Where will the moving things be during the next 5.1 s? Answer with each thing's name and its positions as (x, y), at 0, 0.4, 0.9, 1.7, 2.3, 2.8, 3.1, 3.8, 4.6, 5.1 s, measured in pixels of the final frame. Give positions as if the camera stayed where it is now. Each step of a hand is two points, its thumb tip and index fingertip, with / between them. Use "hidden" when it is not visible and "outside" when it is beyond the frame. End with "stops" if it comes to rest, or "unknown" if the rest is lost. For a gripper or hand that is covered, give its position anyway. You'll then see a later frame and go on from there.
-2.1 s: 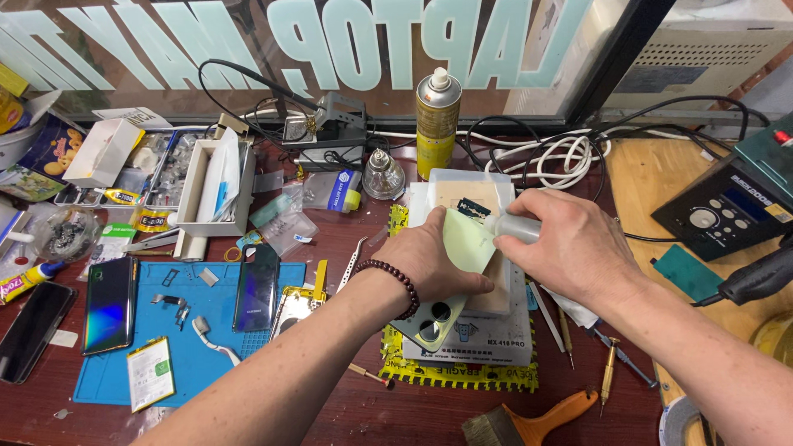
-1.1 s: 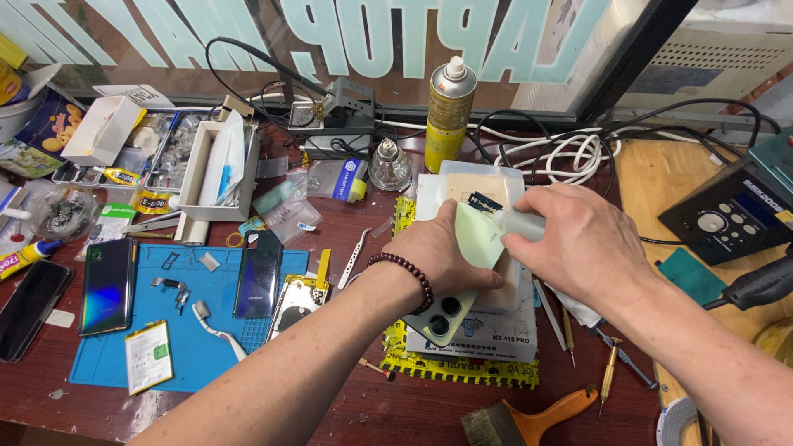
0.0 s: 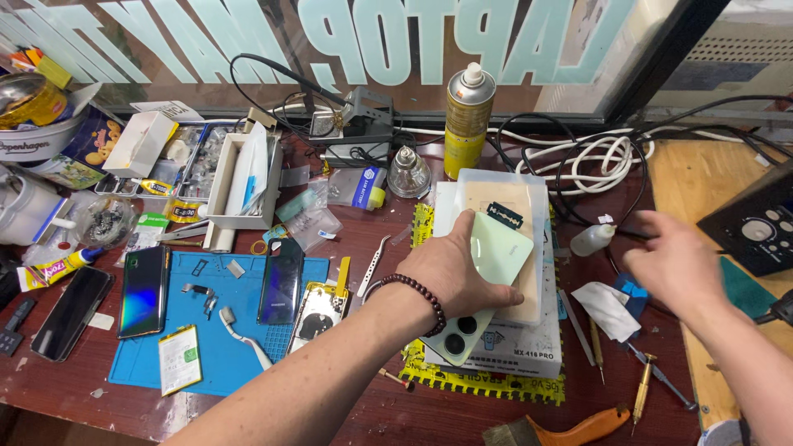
light green smartphone: (483, 279) (482, 282) (480, 284) (479, 281) (479, 281) (479, 284) (481, 283) (480, 281) (497, 247) (499, 256)
black razor blade: (504, 216) (496, 210) (495, 213) (491, 213) (492, 211) (495, 211) (498, 212) (498, 210) (529, 206) (512, 216)
left hand: (513, 305)/(459, 210) (516, 307)/(457, 208) (515, 311)/(461, 213) (514, 311)/(457, 210) (513, 310)/(456, 210) (513, 308)/(457, 211) (515, 309)/(457, 209) (512, 306)/(459, 209) (473, 239)/(478, 233) (442, 237)/(459, 242)
right hand: (610, 246)/(630, 205) (504, 220)/(510, 211) (503, 219)/(507, 210) (498, 219)/(504, 213) (499, 217)/(504, 213) (501, 222)/(505, 216) (509, 222)/(506, 217) (505, 218)/(511, 213) (532, 223)/(530, 224) (520, 228)/(523, 216)

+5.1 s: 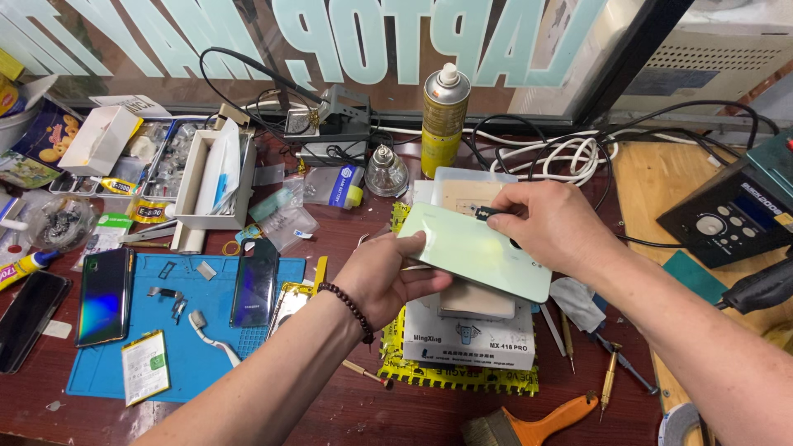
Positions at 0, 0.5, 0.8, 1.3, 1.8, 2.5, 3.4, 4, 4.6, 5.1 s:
light green smartphone: (475, 253) (477, 264) (476, 266) (476, 267) (475, 265) (478, 269) (477, 272) (479, 270) stops
black razor blade: (487, 213) (487, 223) (488, 228) (486, 225) (481, 228) (468, 226) (437, 214) stops
left hand: (419, 235)/(436, 239) (433, 234)/(427, 246) (434, 237)/(419, 249) (436, 231)/(421, 243) (436, 229)/(425, 244) (440, 230)/(431, 242) (441, 231)/(436, 241) stops
right hand: (494, 225)/(497, 213) (497, 231)/(499, 221) (495, 236)/(500, 229) (490, 233)/(497, 229) (488, 235)/(495, 232) (477, 237)/(479, 215) (446, 221)/(453, 219) (445, 221)/(455, 223) (438, 218)/(445, 214) (439, 224)/(447, 218)

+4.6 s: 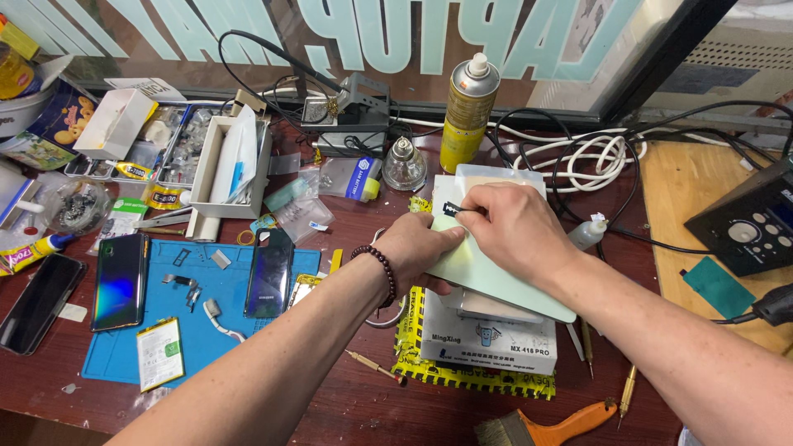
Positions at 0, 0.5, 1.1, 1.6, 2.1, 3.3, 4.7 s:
small translucent squeeze bottle: (587, 233) (587, 233) (587, 233) (602, 220) (535, 222) (612, 205) hidden
right hand: (461, 215)/(468, 212) (461, 221)/(469, 216) (643, 183)/(647, 169) (584, 229)/(597, 212) (522, 239)/(513, 203) (599, 215)/(614, 190) (460, 214)/(465, 206)

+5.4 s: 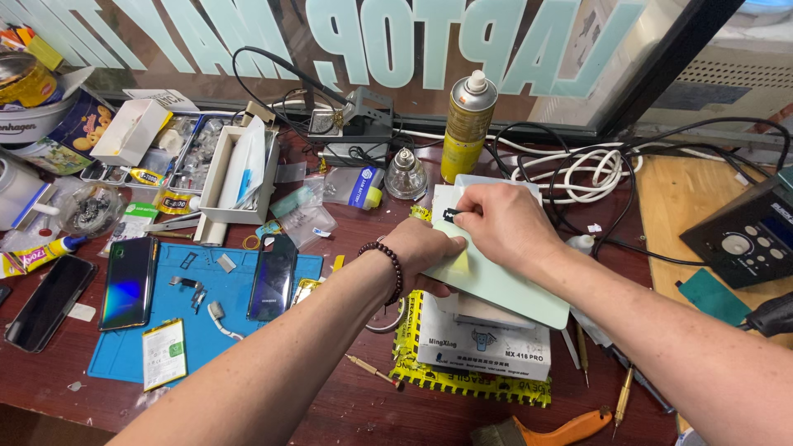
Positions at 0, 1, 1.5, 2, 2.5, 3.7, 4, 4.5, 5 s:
black razor blade: (451, 216) (508, 233) (507, 234) (505, 236) (503, 235) (492, 234) (491, 230) (482, 228) (477, 230)
right hand: (461, 220)/(464, 215) (517, 242)/(523, 239) (518, 242)/(521, 236) (513, 244)/(518, 238) (510, 240)/(514, 233) (500, 237)/(502, 232) (503, 235)/(504, 227) (494, 237)/(497, 228) (485, 237)/(488, 229)

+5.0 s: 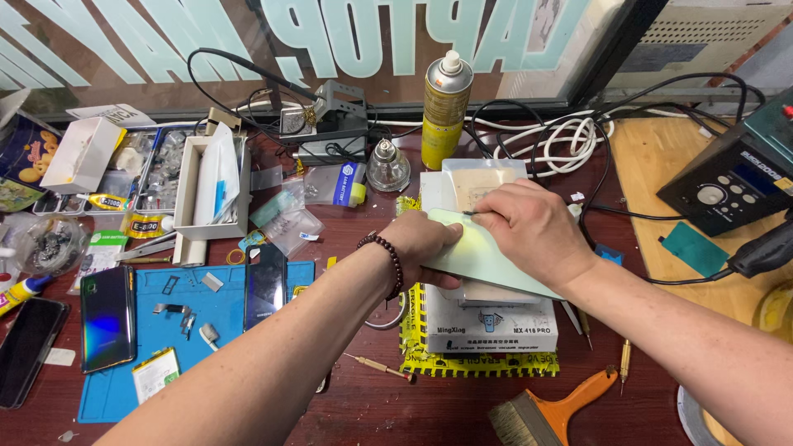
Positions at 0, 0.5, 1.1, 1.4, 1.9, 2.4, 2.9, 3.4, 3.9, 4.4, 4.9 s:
light green smartphone: (491, 254) (488, 253) (495, 255) (496, 255) (469, 246) stops
black razor blade: (470, 213) (466, 213) (466, 206) (478, 182) (533, 204) (512, 207) (507, 212) stops
left hand: (461, 227)/(458, 238) (464, 227)/(460, 238) (461, 227)/(458, 239) (461, 227)/(454, 235) (429, 221)/(433, 226) (443, 231)/(430, 226) (442, 229)/(433, 229) (443, 229)/(435, 231) (435, 238)/(433, 228) stops
right hand: (479, 218)/(480, 211) (475, 218)/(479, 212) (473, 210)/(477, 201) (486, 186)/(491, 179) (544, 214)/(545, 202) (522, 213)/(523, 204) (517, 218)/(520, 211) stops

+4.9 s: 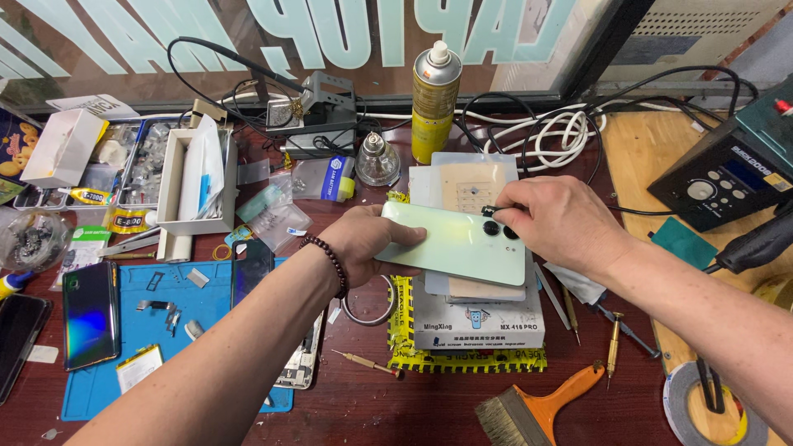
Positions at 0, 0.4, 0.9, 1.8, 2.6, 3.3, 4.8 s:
small translucent squeeze bottle: hidden hidden hidden hidden hidden (567, 198) (565, 216)
left hand: (423, 233)/(420, 221) (425, 232)/(425, 223) (420, 232)/(421, 224) (422, 236)/(423, 225) (422, 234)/(423, 226) (420, 224)/(421, 222) (416, 218)/(418, 219)
right hand: (502, 217)/(504, 210) (502, 215)/(505, 210) (507, 225)/(507, 202) (503, 217)/(507, 211) (511, 220)/(508, 198) (557, 218)/(560, 182) (561, 232)/(558, 199)

